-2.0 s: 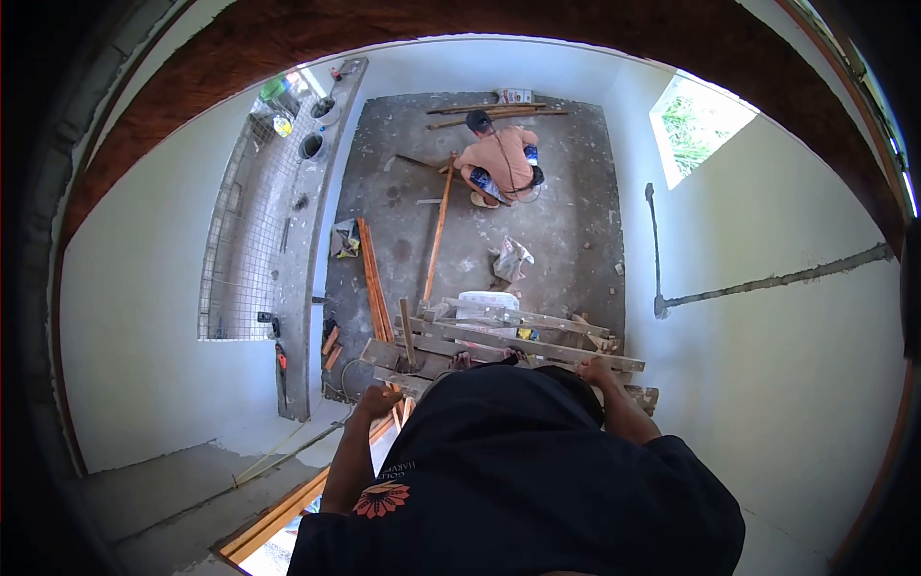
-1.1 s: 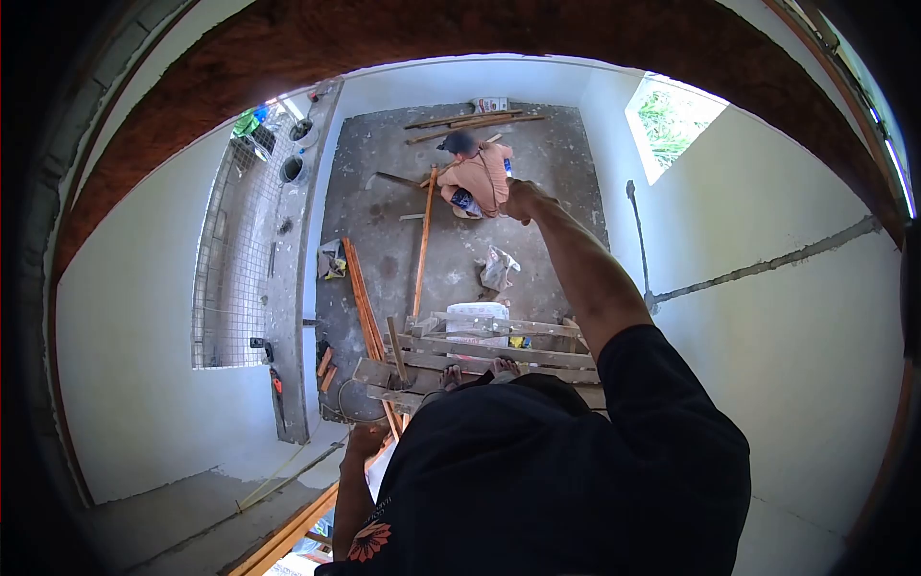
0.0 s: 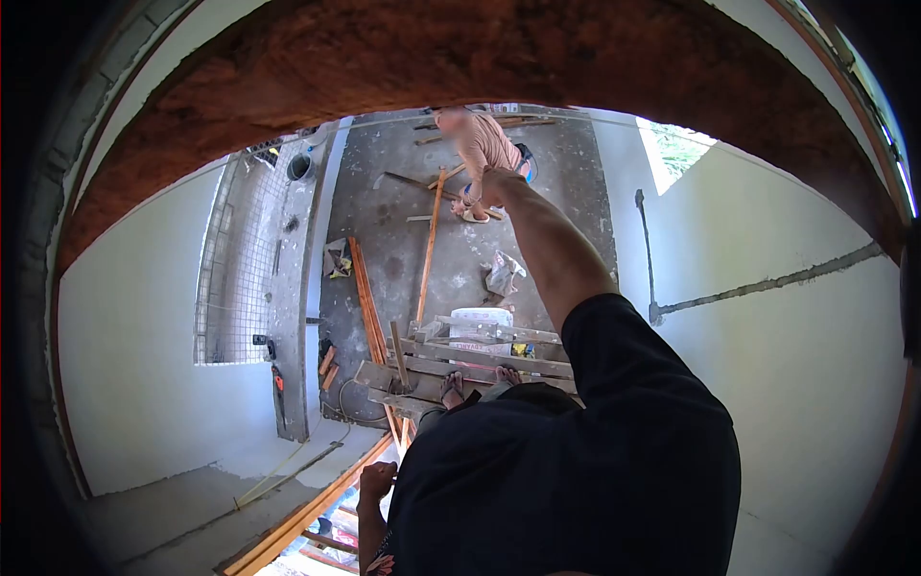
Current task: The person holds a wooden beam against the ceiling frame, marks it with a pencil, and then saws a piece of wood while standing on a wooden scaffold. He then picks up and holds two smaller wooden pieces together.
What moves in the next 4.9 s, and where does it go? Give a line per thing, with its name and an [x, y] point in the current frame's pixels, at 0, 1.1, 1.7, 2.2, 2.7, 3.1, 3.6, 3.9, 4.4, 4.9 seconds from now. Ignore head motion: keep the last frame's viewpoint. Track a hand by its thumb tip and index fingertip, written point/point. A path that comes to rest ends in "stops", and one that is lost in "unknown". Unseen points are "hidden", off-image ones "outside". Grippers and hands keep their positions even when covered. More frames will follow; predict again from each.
left hand: [394, 465]/[393, 471] [401, 456]/[400, 467] [407, 459]/[408, 470] [403, 453]/[404, 465] [402, 453]/[401, 462] [406, 452]/[405, 462] [402, 445]/[402, 454] [402, 445]/[401, 454] [401, 435]/[400, 442] [403, 425]/[400, 429]
right hand: [489, 210]/[493, 197] [525, 224]/[540, 220] [536, 236]/[550, 233] [542, 228]/[551, 219] [546, 232]/[553, 215] [551, 244]/[557, 224] [550, 259]/[556, 237] [550, 265]/[557, 243] [571, 267]/[579, 247] [520, 229]/[527, 231]

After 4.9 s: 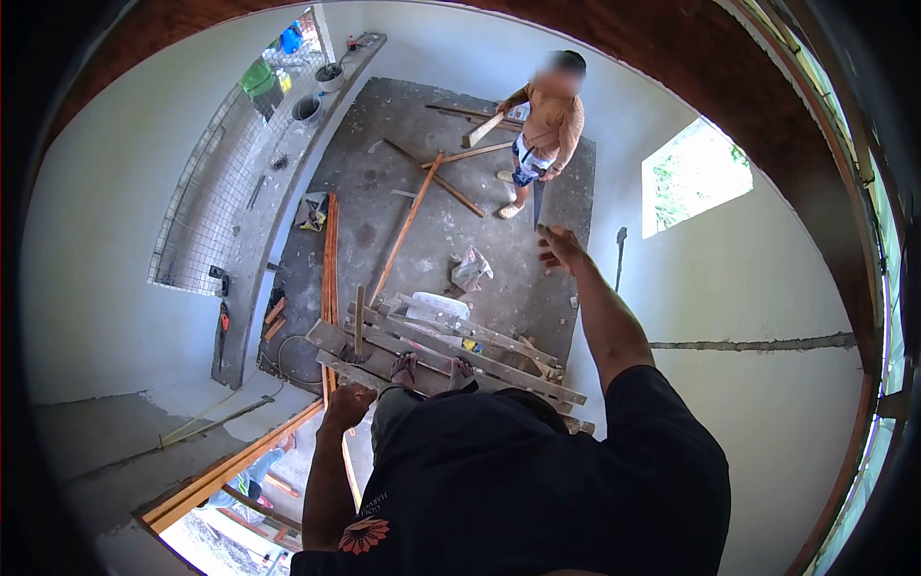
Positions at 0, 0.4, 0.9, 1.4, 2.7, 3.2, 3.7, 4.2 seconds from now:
long light-brown wooden beam: [492, 122] [492, 122] [474, 232] [412, 249] [205, 48] [191, 60] [203, 84] [181, 104]
left hand: [372, 394]/[366, 398] [374, 450]/[373, 458] [416, 388]/[410, 386] [482, 276]/[466, 216] [401, 153]/[384, 115] [376, 103]/[361, 71] [371, 119]/[364, 85] [380, 139]/[371, 105]
right hand: [538, 228]/[540, 233] [542, 204]/[546, 215] [482, 274]/[488, 275] [504, 225]/[482, 238] unknown

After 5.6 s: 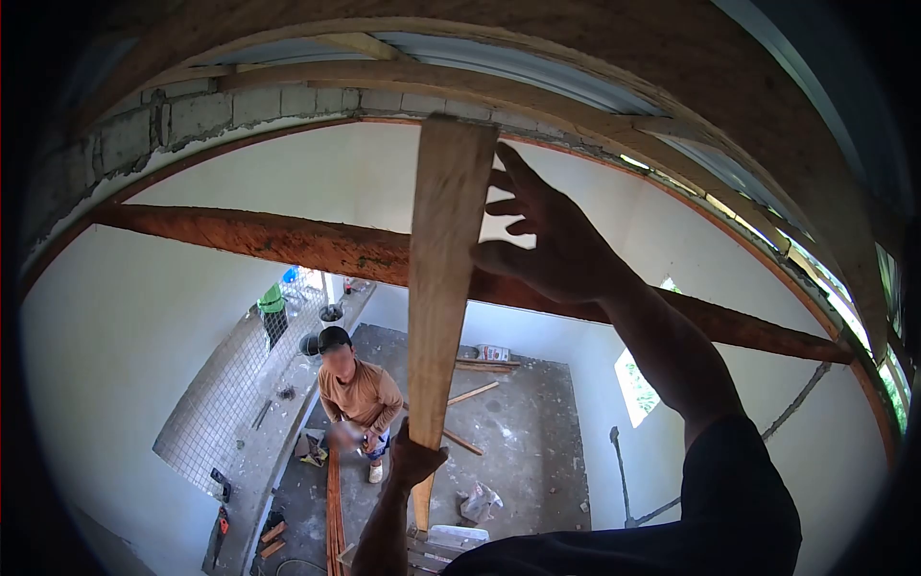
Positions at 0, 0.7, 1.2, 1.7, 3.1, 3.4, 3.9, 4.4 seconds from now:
long light-brown wooden beam: [429, 386] [440, 349] [433, 339] [397, 325] [420, 339] [420, 346] [426, 329] [425, 339]
pencil: hidden hidden hidden hidden hidden [459, 307] [486, 329] [490, 333]
left hand: [444, 447]/[418, 421] [457, 386]/[424, 357] [449, 366]/[426, 340] [434, 367]/[399, 327] [449, 365]/[421, 331] [453, 384]/[421, 351] stops
right hand: [483, 247]/[492, 158] [502, 98]/[501, 56] [826, 459]/[822, 443] unknown

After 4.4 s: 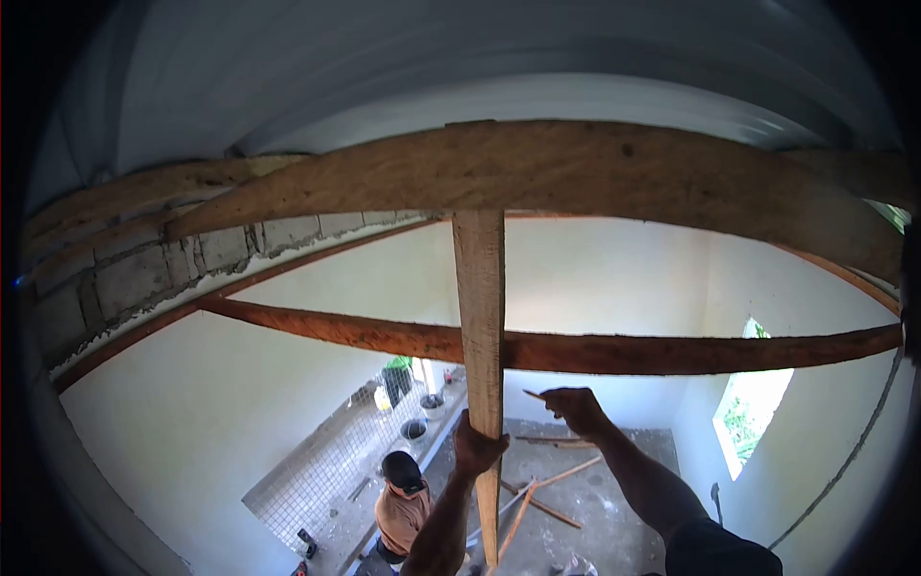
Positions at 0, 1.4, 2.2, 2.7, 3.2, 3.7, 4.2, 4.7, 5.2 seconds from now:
long light-brown wooden beam: [485, 403] [482, 418] [479, 470] [468, 493] [502, 499] [561, 532] [579, 569] outside outside
pencil: [537, 396] [528, 385] [588, 419] [511, 424] [636, 454] [644, 573] [703, 513] [748, 447] hidden
left hand: [508, 434]/[481, 413] [504, 440]/[481, 419] [499, 479]/[472, 459] [494, 503]/[471, 482] [525, 515]/[519, 489] [535, 534]/[553, 520] outside/[577, 564] outside outside
right hand: [547, 401]/[541, 397] [539, 387]/[539, 391] [561, 446]/[566, 433] [478, 435]/[482, 420] [602, 455]/[597, 423] [633, 538]/[636, 536] [688, 533]/[686, 521] [743, 458]/[730, 476] [772, 448]/[754, 451]

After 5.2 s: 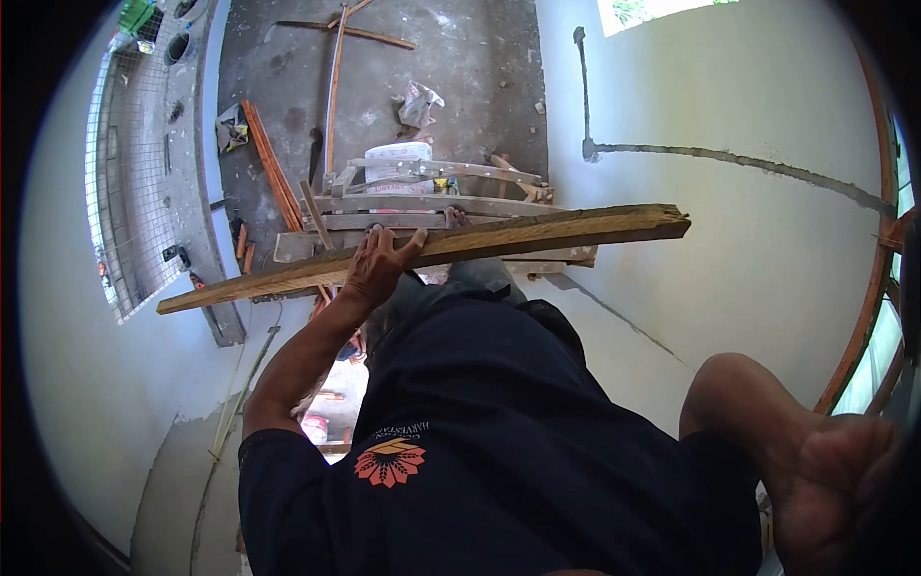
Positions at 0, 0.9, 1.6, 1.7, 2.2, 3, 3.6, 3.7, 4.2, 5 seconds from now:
long light-brown wooden beam: [432, 248] [441, 262] [431, 241] [442, 236] [440, 256] [436, 257] [439, 249] [441, 247] [432, 247] [409, 240]
left hand: [396, 255]/[422, 231] [402, 266]/[433, 246] [488, 250]/[504, 241] [502, 246]/[515, 237] [489, 251]/[496, 237] [392, 342]/[383, 321] [437, 338]/[422, 329] [448, 341]/[433, 334] [450, 339]/[436, 335] [440, 349]/[427, 345]

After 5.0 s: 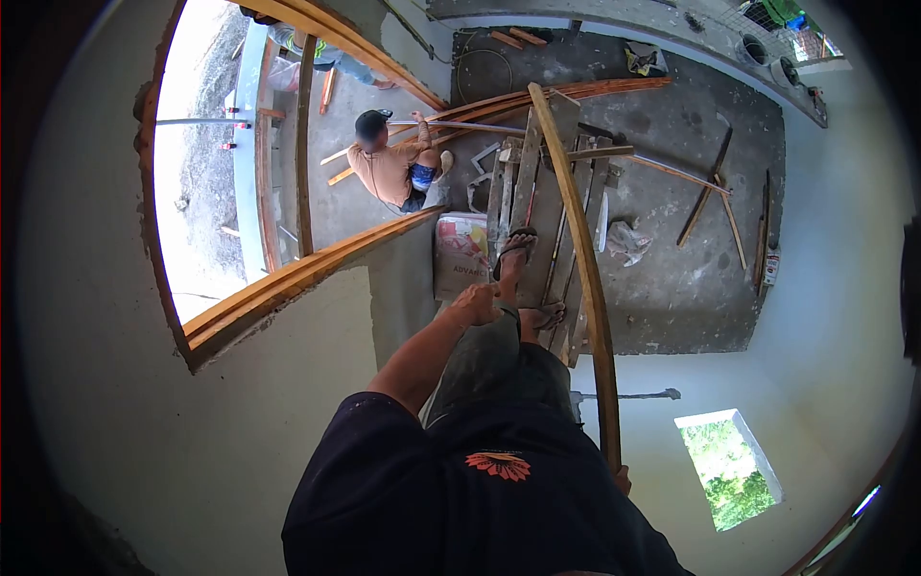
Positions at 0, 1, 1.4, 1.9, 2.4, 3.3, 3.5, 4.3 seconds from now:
long light-brown wooden beam: [590, 274] [593, 260] [595, 257] hidden hidden [596, 308] [590, 316] [604, 345]
left hand: [498, 313]/[495, 292] [495, 319]/[493, 297] [488, 323]/[488, 303] [487, 329]/[485, 309] [486, 329]/[487, 307] [608, 320]/[586, 319] [609, 332]/[577, 319] [620, 377]/[595, 351]

